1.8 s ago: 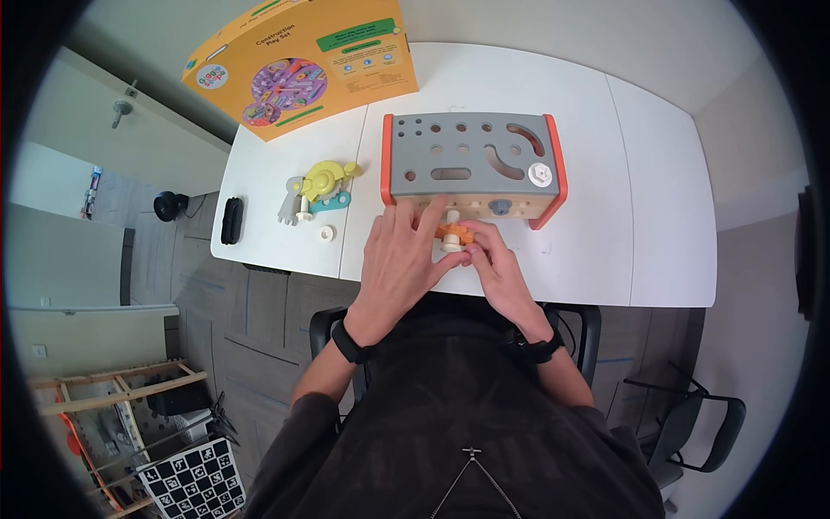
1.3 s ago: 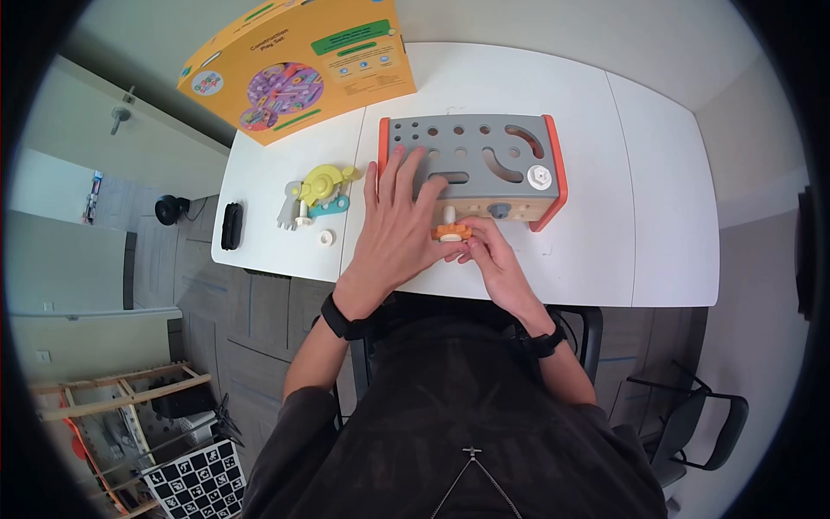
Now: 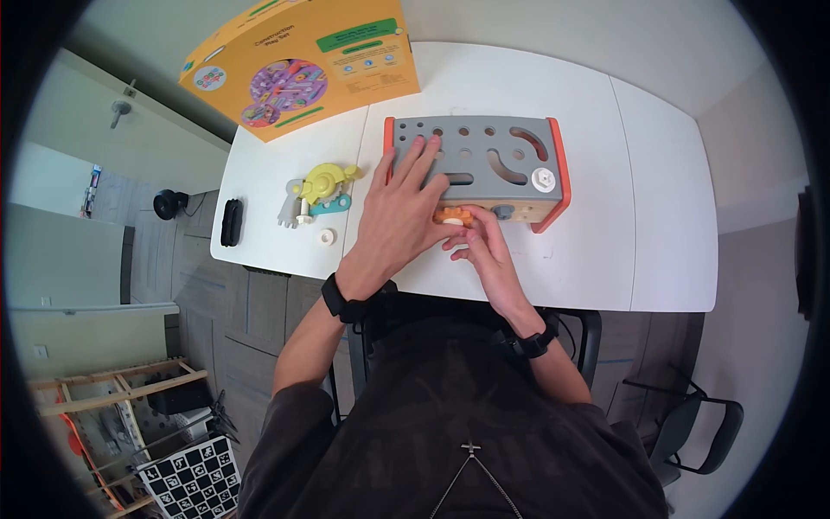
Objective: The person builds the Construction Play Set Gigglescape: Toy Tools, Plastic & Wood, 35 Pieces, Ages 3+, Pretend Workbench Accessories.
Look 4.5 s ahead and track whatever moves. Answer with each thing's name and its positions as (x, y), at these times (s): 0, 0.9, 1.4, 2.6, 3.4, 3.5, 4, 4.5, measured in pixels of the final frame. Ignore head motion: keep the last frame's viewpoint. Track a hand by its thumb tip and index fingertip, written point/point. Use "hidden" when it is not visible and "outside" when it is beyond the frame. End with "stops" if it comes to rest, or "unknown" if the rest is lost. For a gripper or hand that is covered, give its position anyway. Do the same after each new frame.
wooden toy workbench with red ends: (475, 170) (475, 170) (475, 170) (482, 174) (487, 215) (487, 218) (481, 212) (479, 198)
white toy bolt: (453, 222) (443, 161) stops
white toy bolt: (305, 213) (301, 214) (338, 192) (374, 153) (412, 228) stops
left hand: (458, 227)/(435, 192) (309, 225)/(296, 222) (346, 193)/(355, 203) (372, 141)/(389, 128) (404, 232)/(420, 236) (398, 232)/(414, 235) (391, 234)/(388, 220) (332, 245)/(321, 231)
right hand: (468, 231)/(458, 209) (493, 255)/(508, 222) (561, 241)/(572, 221) (544, 223)/(548, 213) (576, 229)/(580, 200) (574, 227)/(577, 200) (568, 201)/(575, 175) (565, 177)/(567, 161)

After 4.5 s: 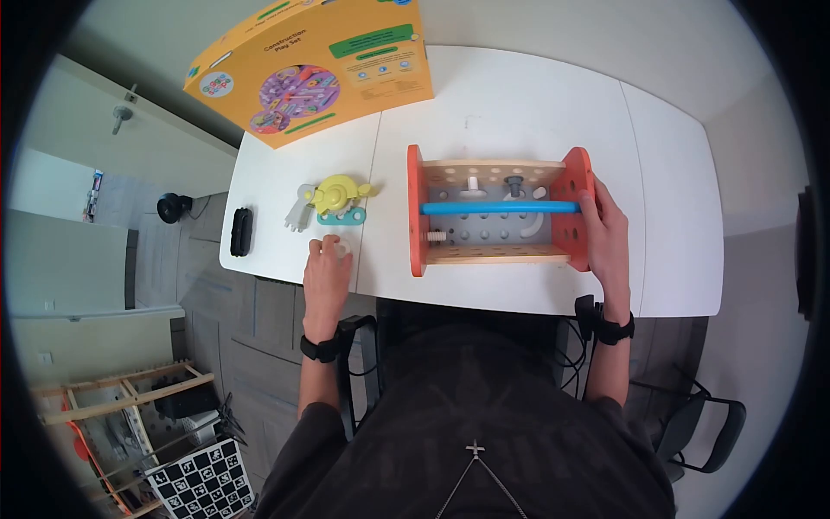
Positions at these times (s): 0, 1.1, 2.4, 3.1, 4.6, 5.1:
white toy nut: (341, 248) (470, 230) (451, 237) stops
left hand: (348, 256)/(335, 241) (464, 246)/(471, 216) (431, 237)/(416, 193) (433, 243)/(417, 195) (436, 240)/(418, 194) (430, 235)/(417, 194)
right hand: (584, 192)/(584, 174) (476, 227)/(473, 231) (458, 244)/(462, 236) (452, 240)/(458, 233) (446, 232)/(456, 228) (448, 241)/(455, 234)

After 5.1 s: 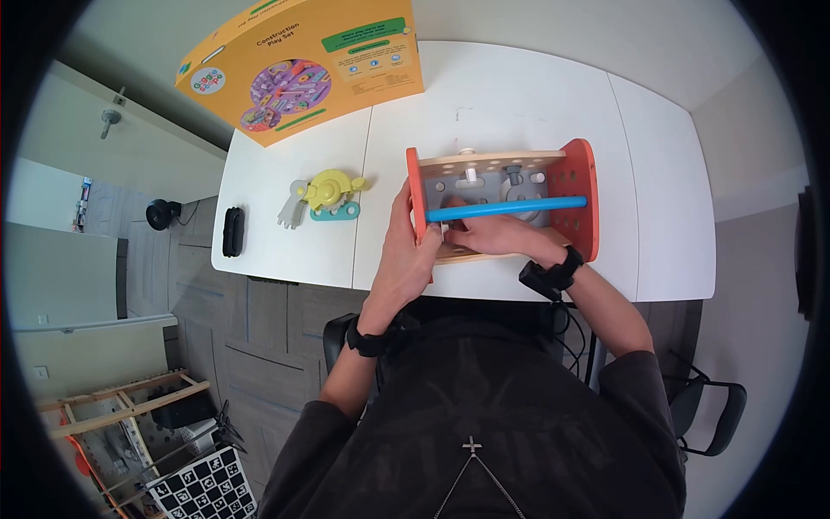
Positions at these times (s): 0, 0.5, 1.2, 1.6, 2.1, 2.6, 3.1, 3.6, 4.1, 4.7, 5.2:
right hand: (445, 231)/(451, 224) (442, 233)/(446, 223) (442, 230)/(444, 221) (442, 234)/(444, 226) (440, 233)/(444, 227) (440, 225)/(441, 219) (437, 231)/(441, 224) (437, 227)/(437, 220) (436, 230)/(437, 224) (436, 228)/(436, 226) (433, 225)/(431, 220)

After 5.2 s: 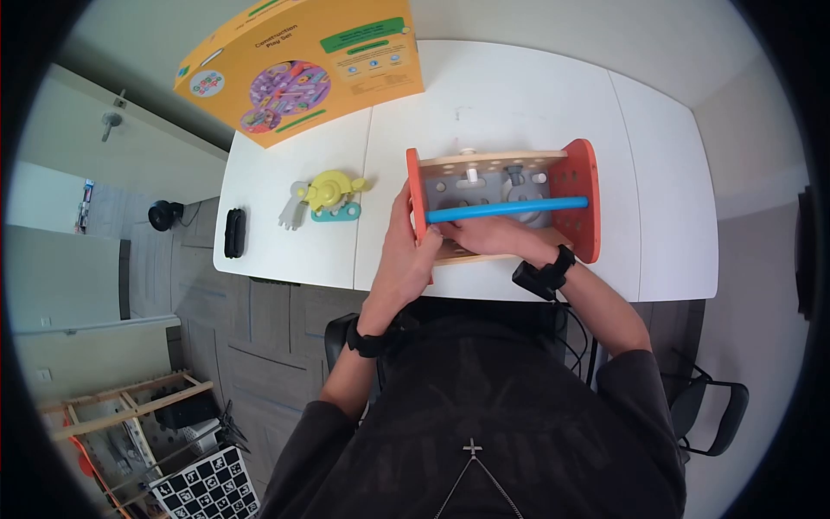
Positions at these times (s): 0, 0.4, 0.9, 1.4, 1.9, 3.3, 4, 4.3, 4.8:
wooden toy workbench with red ends: (502, 205) (500, 205) (503, 205) (502, 204) (502, 202) (515, 232) (550, 216) (543, 203) (539, 186)
left hand: (429, 223)/(414, 184) (427, 224)/(413, 183) (433, 231)/(413, 184) (429, 223)/(414, 185) (430, 225)/(415, 184) (436, 241)/(417, 190) (446, 246)/(426, 204) (408, 199)/(424, 199) (410, 190)/(422, 176)
right hand: (433, 225)/(431, 219) (433, 223)/(432, 221) (433, 231)/(434, 221) (435, 229)/(432, 220) (437, 229)/(437, 226) (501, 268)/(494, 249) (621, 195)/(588, 174) (610, 205)/(584, 191) (600, 192)/(574, 185)

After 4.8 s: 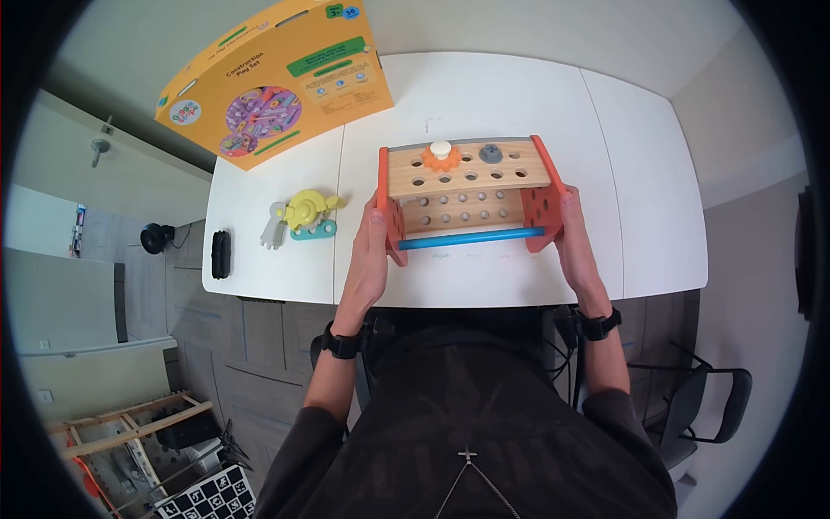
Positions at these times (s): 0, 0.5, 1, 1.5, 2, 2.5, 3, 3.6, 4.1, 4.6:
wooden toy workbench with red ends: (469, 195) (467, 179) (463, 207) (446, 204) (438, 209) stops
yellow-green toy circular saw: (303, 209) (303, 209) (303, 209) (303, 209) (307, 206) (282, 123) (356, 160) (364, 189) (356, 198) (356, 198)
teal three-hole strip: (314, 231) (314, 231) (314, 231) (314, 231) (314, 231) (314, 231) (314, 231) (314, 231) (317, 230) (325, 207)
left hand: (373, 205)/(388, 191) (385, 222)/(369, 186) (401, 278)/(391, 235) (387, 269)/(377, 234) (279, 230)/(269, 208) (309, 158)/(302, 132) (367, 165)/(359, 114) (380, 174)/(362, 123) (306, 240)/(305, 210) (323, 226)/(316, 200)
right hand: (566, 191)/(542, 187) (565, 199)/(547, 183) (535, 261)/(537, 231) (517, 242)/(523, 213) (546, 246)/(541, 190) (567, 208)/(555, 150) (426, 154)/(387, 125) (424, 152)/(374, 128) (421, 159)/(388, 140) (443, 199)/(426, 187)

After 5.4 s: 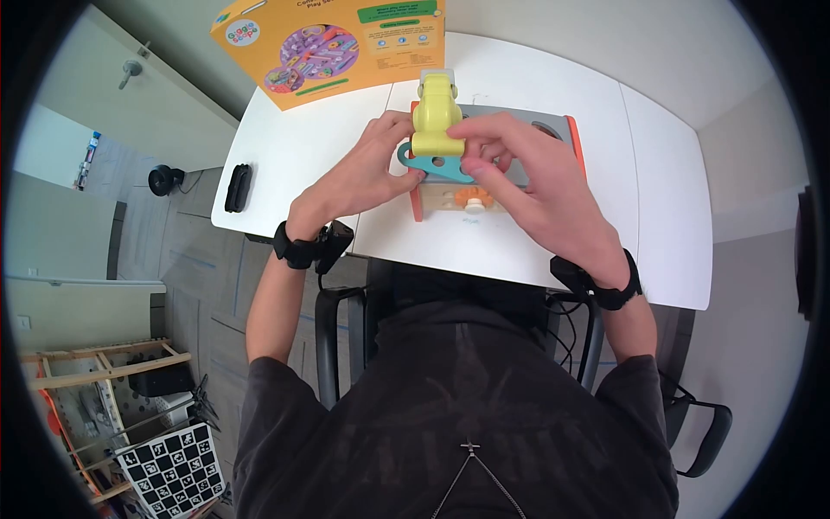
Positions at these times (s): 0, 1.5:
left hand: (422, 177)/(425, 124) (409, 162)/(421, 136)
right hand: (471, 163)/(458, 136) (468, 192)/(464, 167)

